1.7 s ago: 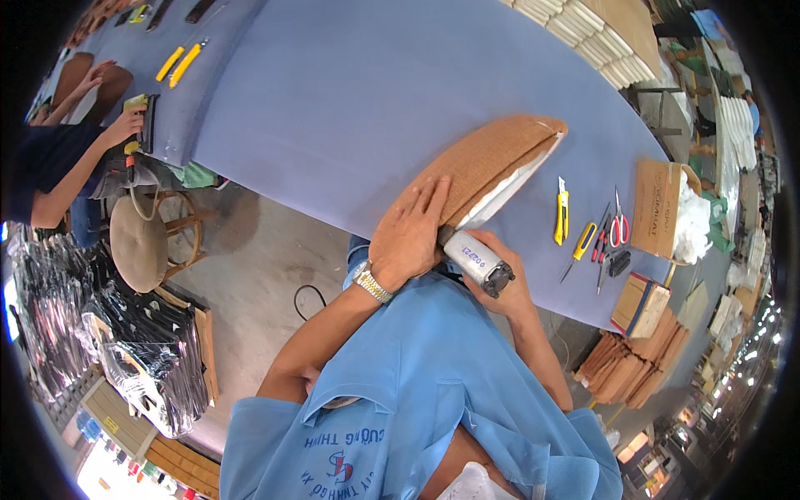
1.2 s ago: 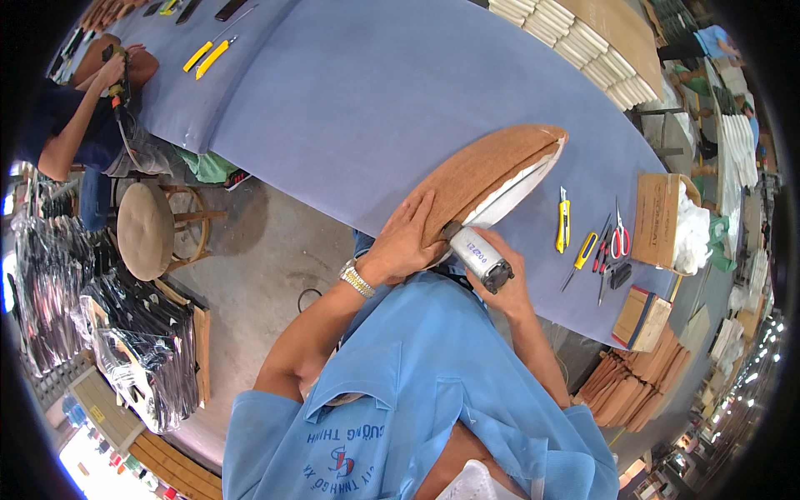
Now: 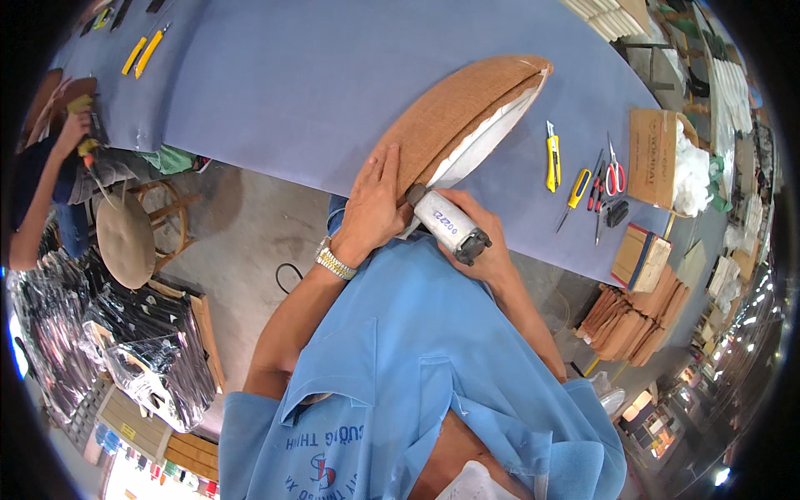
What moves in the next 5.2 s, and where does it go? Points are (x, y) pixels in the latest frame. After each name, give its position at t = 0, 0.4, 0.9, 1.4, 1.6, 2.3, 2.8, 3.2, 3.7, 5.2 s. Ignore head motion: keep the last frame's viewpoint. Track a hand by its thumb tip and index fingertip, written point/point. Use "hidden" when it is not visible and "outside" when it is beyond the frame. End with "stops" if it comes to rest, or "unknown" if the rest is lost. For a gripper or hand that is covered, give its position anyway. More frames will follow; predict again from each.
silver pneumatic staple gun: (446, 222) (444, 232) (433, 241) (433, 246) (433, 241) (423, 247) (409, 274) (404, 260) (393, 273) (530, 270)
left hand: (406, 206)/(389, 147) (405, 210)/(392, 148) (400, 219)/(381, 147) (387, 219)/(372, 156) (392, 222)/(378, 162) (384, 227)/(369, 164) (377, 223)/(364, 159) (374, 228)/(367, 169) (373, 225)/(361, 167) (445, 240)/(432, 181)
right hand: (437, 240)/(436, 192) (438, 244)/(435, 198) (429, 237)/(430, 188) (418, 251)/(423, 199) (423, 256)/(424, 202) (415, 259)/(415, 208) (405, 259)/(410, 205) (404, 264)/(404, 211) (403, 263)/(404, 213) (461, 96)/(476, 72)

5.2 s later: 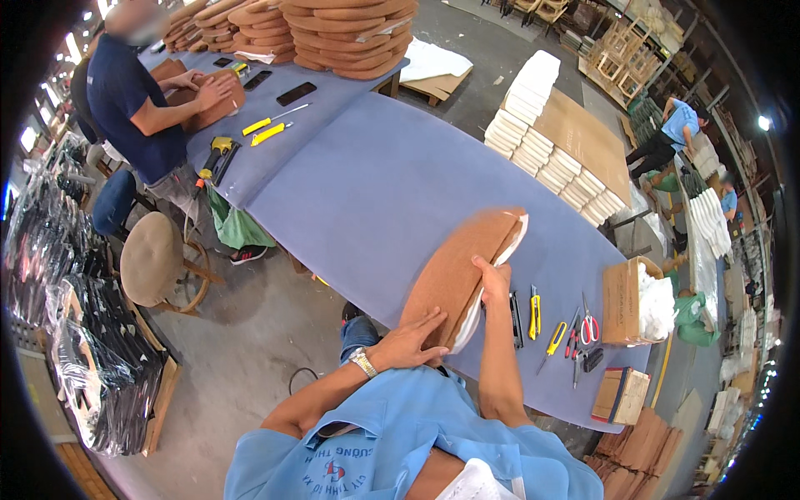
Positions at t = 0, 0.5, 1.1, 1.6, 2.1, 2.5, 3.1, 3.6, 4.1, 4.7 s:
brown upholstered cushion with white lining: (460, 278) (427, 240) (457, 252) (440, 250) (435, 257) (435, 254) (454, 243) (456, 243) (460, 240) (466, 241)
silver pneumatic staple gun: (515, 319) (515, 319) (513, 308) (501, 310) stops
yellow utility knife: (535, 314) (535, 314) (535, 314) (525, 306) (522, 263) (550, 223) (520, 214) (507, 201) (494, 191) (493, 196)
left hand: (444, 353)/(441, 309) (390, 274)/(395, 218) (449, 252)/(437, 244) (425, 219)/(420, 236) (414, 231)/(417, 244) (412, 221)/(403, 204) (459, 189)/(457, 176) (463, 180)/(457, 182) (463, 180)/(461, 190) (472, 180)/(469, 189)
right hand: (470, 256)/(483, 243) (445, 250)/(424, 229) (496, 293)/(505, 287) (516, 313)/(530, 312) (522, 254)/(530, 249) (542, 224)/(540, 209) (508, 201)/(513, 193) (492, 191)/(500, 185) (480, 187)/(487, 176) (481, 191)/(488, 181)

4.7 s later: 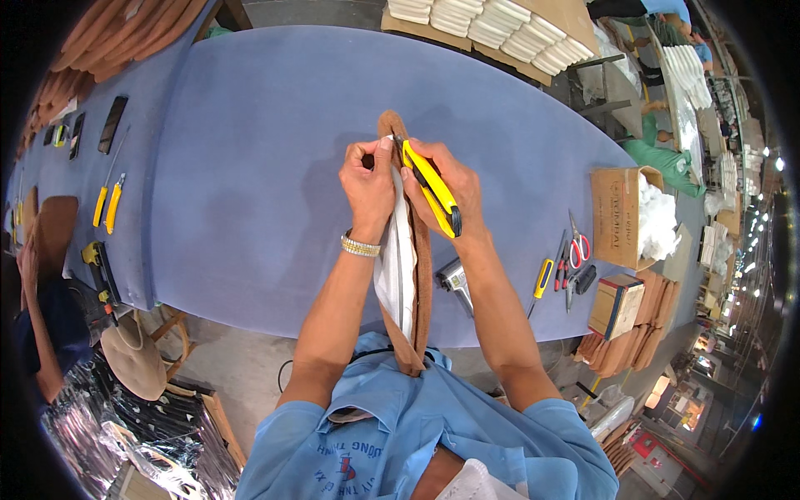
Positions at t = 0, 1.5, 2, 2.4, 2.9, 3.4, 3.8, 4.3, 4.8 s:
brown upholstered cushion with white lining: (405, 247) (407, 260) (406, 267) (397, 271) (405, 275) (400, 269) (399, 266) stops
yellow utility knife: (430, 187) (457, 317) (457, 332) (445, 340) (477, 328) (456, 301) (449, 301) (450, 307) (447, 333)
thin brown and white fabric strip: hidden hidden hidden hidden hidden (394, 153) (403, 156) (409, 160) (406, 164)
left hand: (385, 139)/(385, 150) (380, 119)/(375, 138) (400, 175)/(390, 173) (412, 200)/(390, 175) (396, 204)/(376, 156) (402, 184)/(379, 128) (409, 185)/(400, 131) (415, 185)/(412, 128) (413, 183)/(413, 127)
right hand: (407, 169)/(414, 146) (431, 292)/(440, 270) (431, 300)/(438, 280) (416, 301)/(427, 283) (430, 286)/(444, 264) (417, 258)/(427, 237) (419, 259)/(430, 238) (421, 270)/(432, 251) (422, 301)/(432, 281)

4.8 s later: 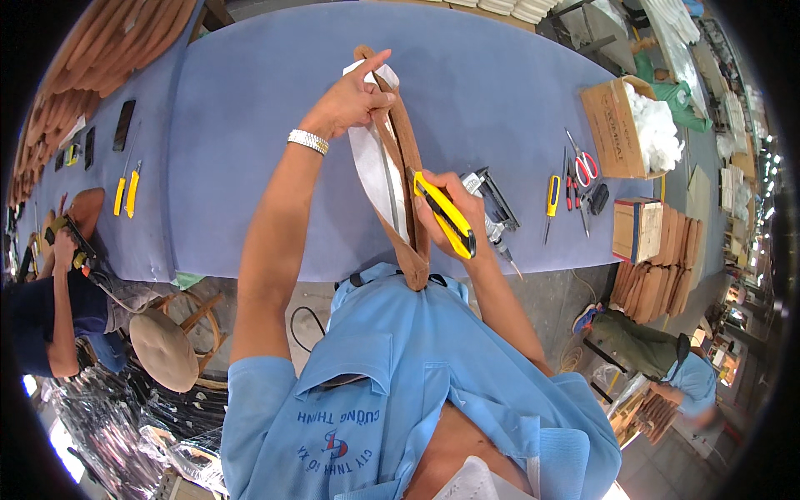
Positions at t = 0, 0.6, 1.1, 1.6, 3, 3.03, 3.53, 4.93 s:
brown upholstered cushion with white lining: (391, 170) (386, 172) (380, 160) (396, 155) (354, 201) stops
yellow utility knife: (444, 215) (449, 271) (452, 267) (470, 273) (515, 207) (518, 200) (533, 168) (533, 168)
thin brown and white fabric strip: (386, 87) (414, 128) (428, 176) (451, 197) (353, 180) (355, 178) (403, 251) (353, 432)
left hand: (393, 100)/(387, 58) (425, 88)/(414, 48) (425, 199)/(414, 191) (447, 189)/(439, 187) (345, 200)/(345, 204) (350, 209)/(348, 209) (441, 267)/(436, 260) (356, 436)/(346, 431)
right hand: (419, 200)/(425, 180) (426, 256)/(433, 234) (430, 251)/(435, 231) (449, 253)/(455, 235) (494, 216)/(510, 216) (500, 210)/(518, 211) (452, 206)/(427, 197) (350, 433)/(346, 433)

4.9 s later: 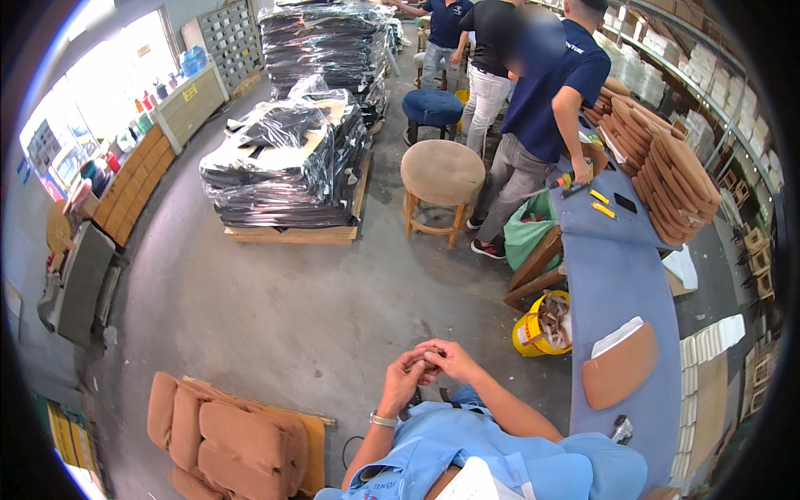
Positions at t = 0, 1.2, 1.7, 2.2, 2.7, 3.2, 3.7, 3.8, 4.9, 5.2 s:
brown upholstered cushion with white lining: (620, 362) (620, 362) (620, 362) (620, 362) (628, 366) (646, 373) (646, 386) (640, 388) (677, 375) (689, 372)
silver pneumatic staple gun: (621, 430) (621, 430) (621, 430) (615, 440) (628, 451) (621, 456) stops
left hand: (422, 361)/(425, 351) (420, 380)/(415, 369) (463, 358)/(467, 347) (567, 372)/(557, 364) (593, 373)/(580, 373) (622, 397)/(631, 375) (639, 383)/(632, 386) (639, 379)/(627, 387) (700, 349)/(699, 346) (708, 353)/(703, 342)
right hand: (426, 355)/(418, 350) (536, 335)/(544, 341) (541, 437)/(541, 435) (590, 446)/(606, 447) (615, 443)/(615, 445) (613, 404)/(601, 402) (659, 392)/(655, 385) (655, 395)/(651, 388) (684, 387)/(678, 374) (704, 377)/(703, 363)

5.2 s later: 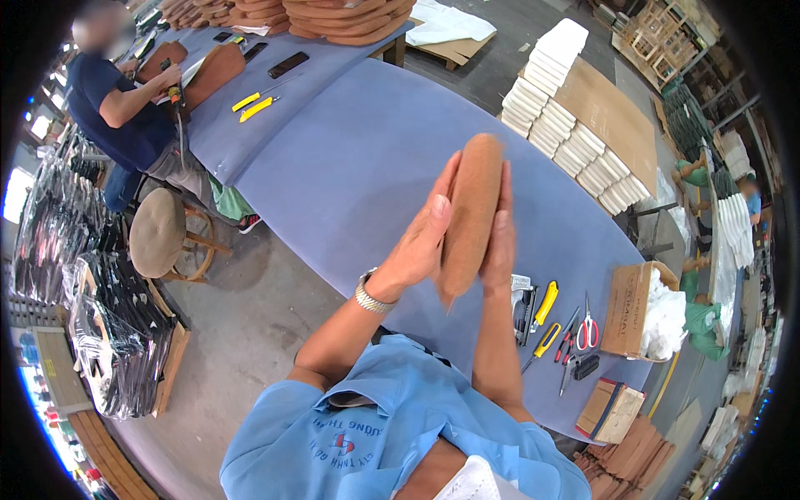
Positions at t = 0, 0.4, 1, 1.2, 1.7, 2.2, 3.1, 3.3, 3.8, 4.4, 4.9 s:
brown upholstered cushion with white lining: (471, 215) (401, 248) (386, 275) (386, 268) (394, 277) (402, 269) (378, 282) (390, 272) (361, 275) (374, 280) (430, 249)
left hand: (454, 195)/(455, 151) (406, 262)/(379, 198) (351, 324)/(346, 275) (349, 315)/(341, 274) (351, 324)/(345, 286) (361, 318)/(355, 279) (329, 273)/(345, 275) (355, 290)/(369, 294) (336, 277)/(330, 234) (365, 265)/(349, 276) (440, 261)/(449, 232)
right hand: (509, 208)/(503, 164) (432, 250)/(450, 211) (370, 264)/(376, 256) (362, 263)/(370, 262) (454, 215)/(456, 214) (411, 271)/(443, 255) (408, 296)/(408, 282) (390, 284)/(408, 266) (411, 294)/(404, 266) (464, 252)/(462, 255) (475, 211)/(449, 213)

